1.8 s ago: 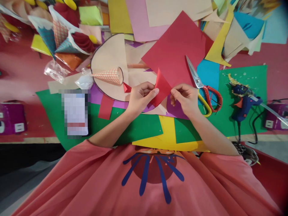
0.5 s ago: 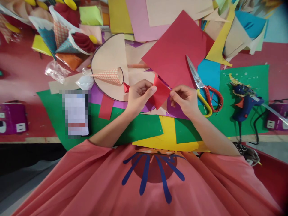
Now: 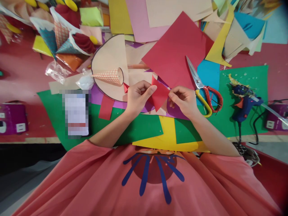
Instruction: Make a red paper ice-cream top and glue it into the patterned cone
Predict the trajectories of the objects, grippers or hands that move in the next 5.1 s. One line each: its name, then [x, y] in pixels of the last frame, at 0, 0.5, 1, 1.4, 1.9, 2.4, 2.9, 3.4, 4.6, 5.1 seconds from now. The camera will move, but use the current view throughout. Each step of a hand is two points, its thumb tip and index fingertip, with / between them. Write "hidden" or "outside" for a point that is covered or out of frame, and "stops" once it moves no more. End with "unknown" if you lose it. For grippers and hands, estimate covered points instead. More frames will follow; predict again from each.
small red paper square: [159, 94] [159, 96] [158, 96] [159, 95] [159, 96] [159, 96] [162, 91] [161, 90] [162, 87] [163, 85]
left hand: [157, 85]/[151, 93] [157, 85]/[149, 94] [155, 82]/[149, 90] [153, 82]/[150, 88] [152, 80]/[148, 88] [149, 80]/[147, 88] [164, 91]/[153, 98] stops
right hand: [167, 93]/[169, 97] [165, 96]/[168, 99] [164, 96]/[168, 99] [166, 95]/[169, 100] [167, 94]/[170, 99] [167, 95]/[169, 99] [170, 90]/[172, 95] [167, 90]/[171, 93] [170, 87]/[173, 91] [172, 88]/[175, 92]

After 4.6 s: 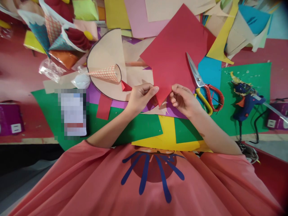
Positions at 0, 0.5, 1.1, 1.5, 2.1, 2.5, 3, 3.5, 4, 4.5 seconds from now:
small red paper square: [162, 86] [162, 83] [165, 82] [166, 80] [166, 81] [166, 82] [168, 82] [169, 80] [171, 84] [170, 84]
left hand: [163, 86]/[153, 98] [162, 88]/[151, 98] [165, 88]/[156, 99] [165, 87]/[160, 99] [165, 87]/[160, 99] [166, 89]/[160, 101] [168, 90]/[160, 99] [166, 91]/[159, 100] [165, 95]/[159, 103] [165, 94]/[155, 104]
right hand: [170, 85]/[173, 90] [172, 87]/[176, 90] [175, 81]/[179, 87] [175, 82]/[178, 88] [174, 84]/[176, 88] [173, 84]/[175, 90] [176, 80]/[179, 89] [178, 79]/[180, 86] [178, 84]/[178, 90] [176, 80]/[181, 88]

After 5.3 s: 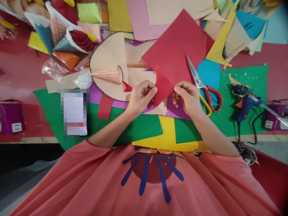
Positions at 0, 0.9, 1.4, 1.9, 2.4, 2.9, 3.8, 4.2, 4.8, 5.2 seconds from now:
small red paper square: [163, 87] [160, 93] [159, 89] [158, 86] [160, 86] [164, 88] [165, 86] [165, 86] [160, 87] [167, 85]
left hand: [162, 86]/[154, 93] [169, 105]/[162, 82] [156, 90]/[150, 72] [152, 84]/[148, 71] [154, 84]/[152, 73] [157, 89]/[156, 74] [159, 91]/[158, 91] [158, 89]/[158, 88] [155, 88]/[157, 78] [155, 88]/[158, 81]
right hand: [174, 87]/[174, 91] [165, 96]/[170, 98] [171, 89]/[174, 93] [173, 85]/[177, 91] [173, 91]/[165, 88] [173, 90]/[171, 87] [170, 91]/[173, 91] [171, 91]/[170, 90] [172, 91]/[165, 85] [169, 93]/[170, 86]

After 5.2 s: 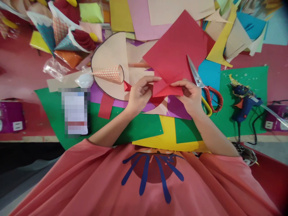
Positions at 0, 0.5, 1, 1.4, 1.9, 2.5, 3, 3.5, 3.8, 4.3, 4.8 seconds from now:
small red paper square: [167, 85] [166, 86] [166, 87] [164, 91] [165, 93] [164, 95] [164, 95] [165, 94] [165, 93] [164, 94] [166, 99]
left hand: [156, 87]/[159, 81] [164, 95]/[160, 88] [163, 91]/[157, 91] [163, 92]/[160, 81] [163, 94]/[161, 88] [162, 92]/[161, 85] [161, 91]/[164, 89] [161, 90]/[164, 88] [160, 89]/[163, 87] [161, 91]/[164, 88] [165, 98]/[166, 91]
right hand: [170, 93]/[171, 86] [170, 91]/[168, 89] [170, 92]/[172, 95] [169, 93]/[177, 90] [168, 92]/[169, 89] [167, 93]/[168, 94] [167, 93]/[168, 94] [168, 91]/[171, 90] [170, 90]/[172, 90] [170, 89]/[172, 93] [165, 96]/[167, 100]

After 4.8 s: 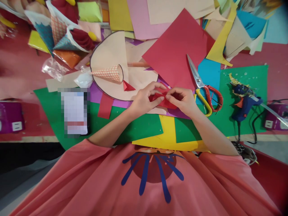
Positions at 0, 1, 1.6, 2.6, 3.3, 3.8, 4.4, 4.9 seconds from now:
small red paper square: [166, 99] [167, 92] [165, 94] [161, 99] [167, 93] [168, 91] [171, 87] [170, 87]
left hand: [165, 97]/[165, 91] [167, 92]/[158, 97] [165, 90]/[155, 96] [157, 87]/[152, 97] [166, 92]/[157, 100] [168, 94]/[157, 102] [168, 93]/[159, 102] [165, 93]/[161, 92]
right hand: [165, 96]/[167, 99] [170, 90]/[173, 95] [168, 92]/[172, 97] [163, 102]/[169, 104] [169, 91]/[175, 97] [171, 89]/[175, 95] [174, 85]/[177, 92] [174, 85]/[177, 92]

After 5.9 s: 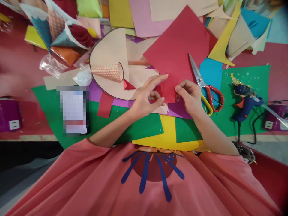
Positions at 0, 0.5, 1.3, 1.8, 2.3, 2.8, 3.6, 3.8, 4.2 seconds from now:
small red paper square: [169, 88] [169, 89] [169, 88] [163, 90] [160, 87] [160, 87] [167, 82] [166, 83] [165, 85]
left hand: [167, 100]/[169, 77] [166, 102]/[169, 71] [164, 93]/[166, 80] [159, 86]/[160, 91] [159, 84]/[160, 83] [159, 84]/[160, 82] [162, 90]/[159, 83] [163, 91]/[161, 87] [161, 93]/[162, 88]
right hand: [173, 85]/[177, 92] [174, 86]/[176, 93] [168, 93]/[175, 98] [167, 98]/[174, 100] [173, 87]/[173, 86] [170, 96]/[164, 87] [177, 86]/[174, 84] [176, 87]/[174, 84] [169, 93]/[168, 88]

